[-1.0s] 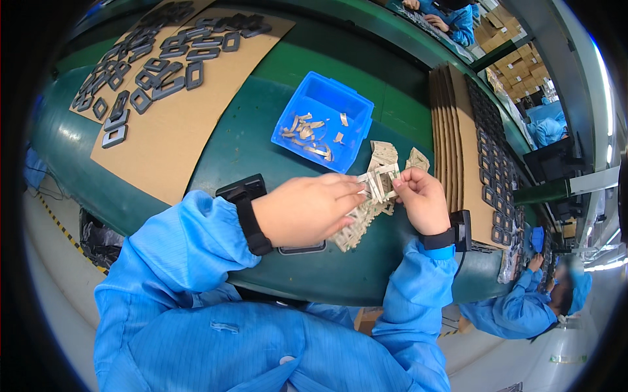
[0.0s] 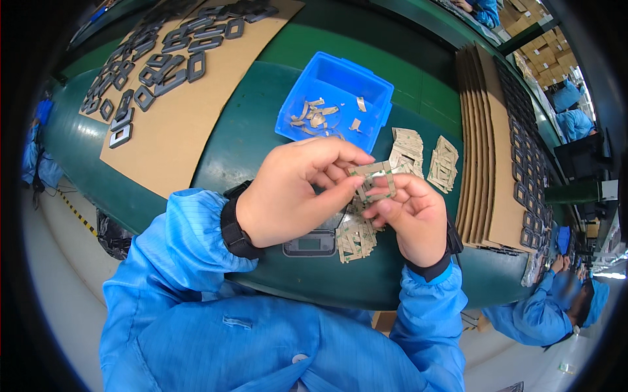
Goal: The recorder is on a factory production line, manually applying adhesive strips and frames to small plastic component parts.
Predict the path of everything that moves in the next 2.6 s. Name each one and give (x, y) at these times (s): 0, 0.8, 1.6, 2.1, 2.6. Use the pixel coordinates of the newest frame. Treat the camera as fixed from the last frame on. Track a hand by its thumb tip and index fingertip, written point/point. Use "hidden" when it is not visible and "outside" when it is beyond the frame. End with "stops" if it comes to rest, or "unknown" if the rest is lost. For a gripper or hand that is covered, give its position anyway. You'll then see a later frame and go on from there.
beige rectangular adhesive frame: (372, 183) (369, 208) (365, 209) (381, 187) (381, 183)
left hand: (352, 187)/(366, 161) (353, 210)/(366, 195) (342, 206)/(351, 194) (322, 127)/(326, 118) (336, 204)/(358, 189)
right hand: (379, 199)/(375, 184) (371, 210)/(364, 198) (370, 207)/(368, 209) (393, 188)/(390, 184) (380, 193)/(386, 179)

